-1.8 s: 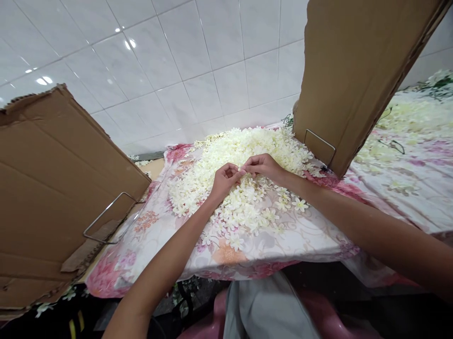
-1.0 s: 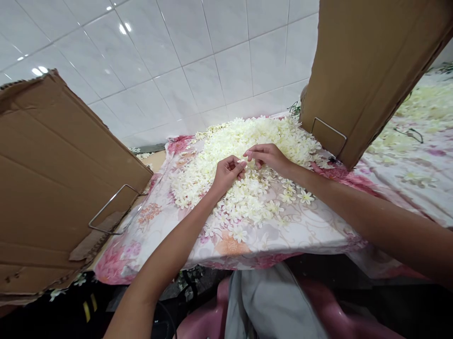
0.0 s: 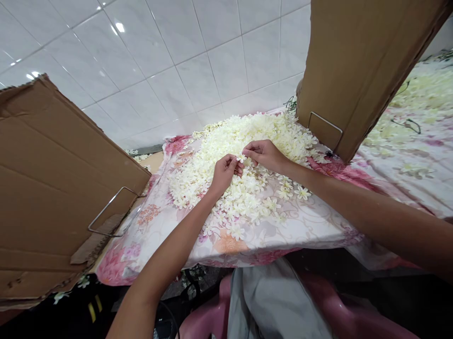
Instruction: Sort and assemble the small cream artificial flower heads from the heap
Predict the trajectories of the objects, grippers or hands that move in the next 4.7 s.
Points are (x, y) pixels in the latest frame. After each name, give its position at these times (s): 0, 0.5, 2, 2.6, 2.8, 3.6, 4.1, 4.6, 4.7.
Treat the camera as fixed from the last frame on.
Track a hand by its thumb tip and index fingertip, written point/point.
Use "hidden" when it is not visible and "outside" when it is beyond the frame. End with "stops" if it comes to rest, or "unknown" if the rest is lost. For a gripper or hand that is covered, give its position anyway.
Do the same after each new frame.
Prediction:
left hand: (243, 154)/(239, 163) (245, 155)/(240, 162) (242, 155)/(240, 164) (241, 156)/(238, 164) (241, 156)/(237, 164) (248, 160)/(239, 164) (245, 157)/(237, 165) (246, 161)/(231, 170) (250, 165)/(231, 172)
right hand: (237, 153)/(245, 156) (238, 153)/(245, 154) (239, 156)/(245, 154) (237, 163)/(243, 159) (238, 156)/(244, 156) (238, 158)/(244, 159) (238, 156)/(245, 158) (245, 138)/(254, 143) (245, 138)/(253, 143)

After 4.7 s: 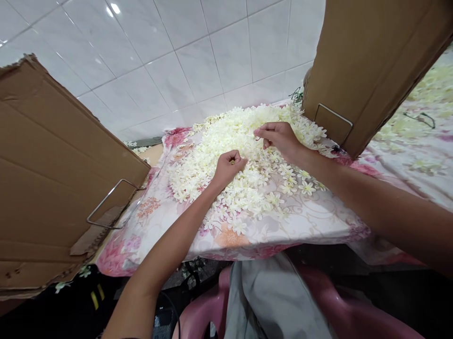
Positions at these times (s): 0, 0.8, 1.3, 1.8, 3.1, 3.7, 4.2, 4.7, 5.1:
left hand: (253, 159)/(233, 166) (252, 153)/(242, 164) (251, 154)/(240, 165) (251, 153)/(238, 165) (254, 153)/(244, 162) (250, 151)/(244, 163) (247, 153)/(235, 164) (246, 151)/(234, 162) (245, 149)/(237, 161)
right hand: (248, 130)/(257, 136) (239, 146)/(251, 155) (238, 149)/(250, 156) (239, 153)/(247, 156) (240, 149)/(248, 153) (238, 145)/(246, 152) (240, 146)/(249, 153) (243, 142)/(250, 149) (253, 129)/(260, 138)

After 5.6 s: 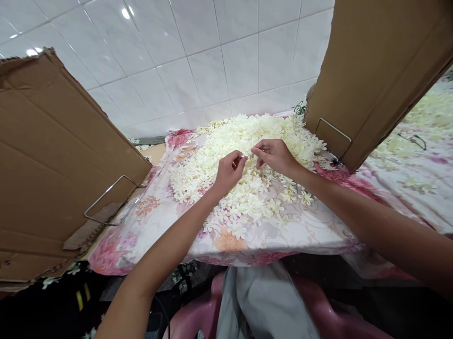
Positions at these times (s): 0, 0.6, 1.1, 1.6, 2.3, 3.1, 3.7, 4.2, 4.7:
right hand: (246, 151)/(253, 154) (245, 160)/(248, 156) (249, 155)/(252, 156) (246, 157)/(252, 157) (251, 161)/(248, 160) (246, 159)/(250, 161) (248, 156)/(251, 157) (246, 158)/(250, 159) (244, 160)/(251, 160)

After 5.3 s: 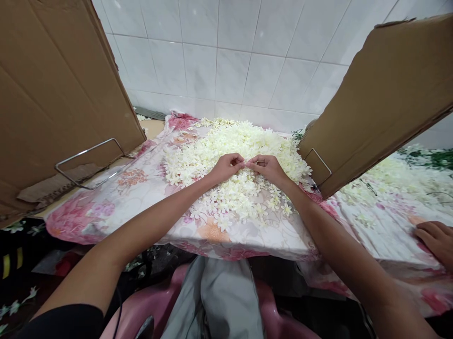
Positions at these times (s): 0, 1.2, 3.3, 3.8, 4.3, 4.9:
left hand: (251, 165)/(243, 166) (251, 165)/(244, 166) (249, 165)/(240, 169) (237, 167)/(233, 171) (236, 169)/(235, 170) (232, 154)/(232, 158)
right hand: (245, 166)/(248, 166) (245, 168)/(249, 166) (253, 157)/(255, 160) (246, 163)/(246, 169) (246, 156)/(243, 157) (240, 153)/(239, 157)

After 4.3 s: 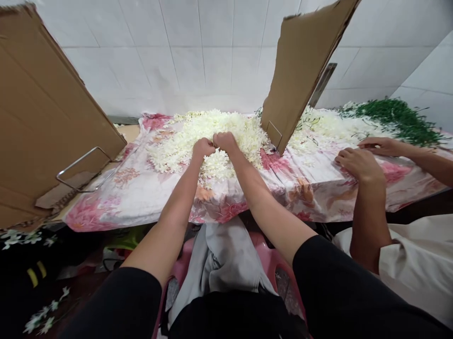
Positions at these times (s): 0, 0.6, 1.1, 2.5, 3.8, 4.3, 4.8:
left hand: (212, 151)/(211, 152) (206, 140)/(208, 143) (206, 136)/(198, 140) (219, 150)/(217, 155) (213, 131)/(209, 134) (211, 135)/(207, 137) (209, 140)/(207, 138)
right hand: (218, 139)/(216, 141) (213, 137)/(213, 141) (209, 138)/(212, 143) (218, 135)/(218, 141) (206, 131)/(209, 129) (209, 132)/(210, 131) (204, 134)/(207, 135)

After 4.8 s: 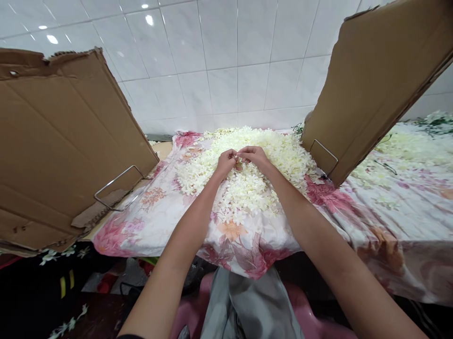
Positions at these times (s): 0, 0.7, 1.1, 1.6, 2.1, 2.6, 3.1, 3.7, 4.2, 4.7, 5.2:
left hand: (240, 160)/(239, 158) (245, 154)/(241, 155) (245, 151)/(239, 156) (243, 148)/(237, 157) (238, 143)/(237, 156) (240, 145)/(236, 156) (246, 151)/(242, 154) stops
right hand: (236, 154)/(239, 154) (238, 149)/(242, 153) (238, 145)/(242, 151) (237, 145)/(241, 153) (235, 148)/(241, 156) (236, 149)/(241, 153) (240, 145)/(245, 149) (243, 146)/(245, 151) (242, 143)/(245, 150) (245, 147)/(246, 150) (240, 146)/(246, 150)

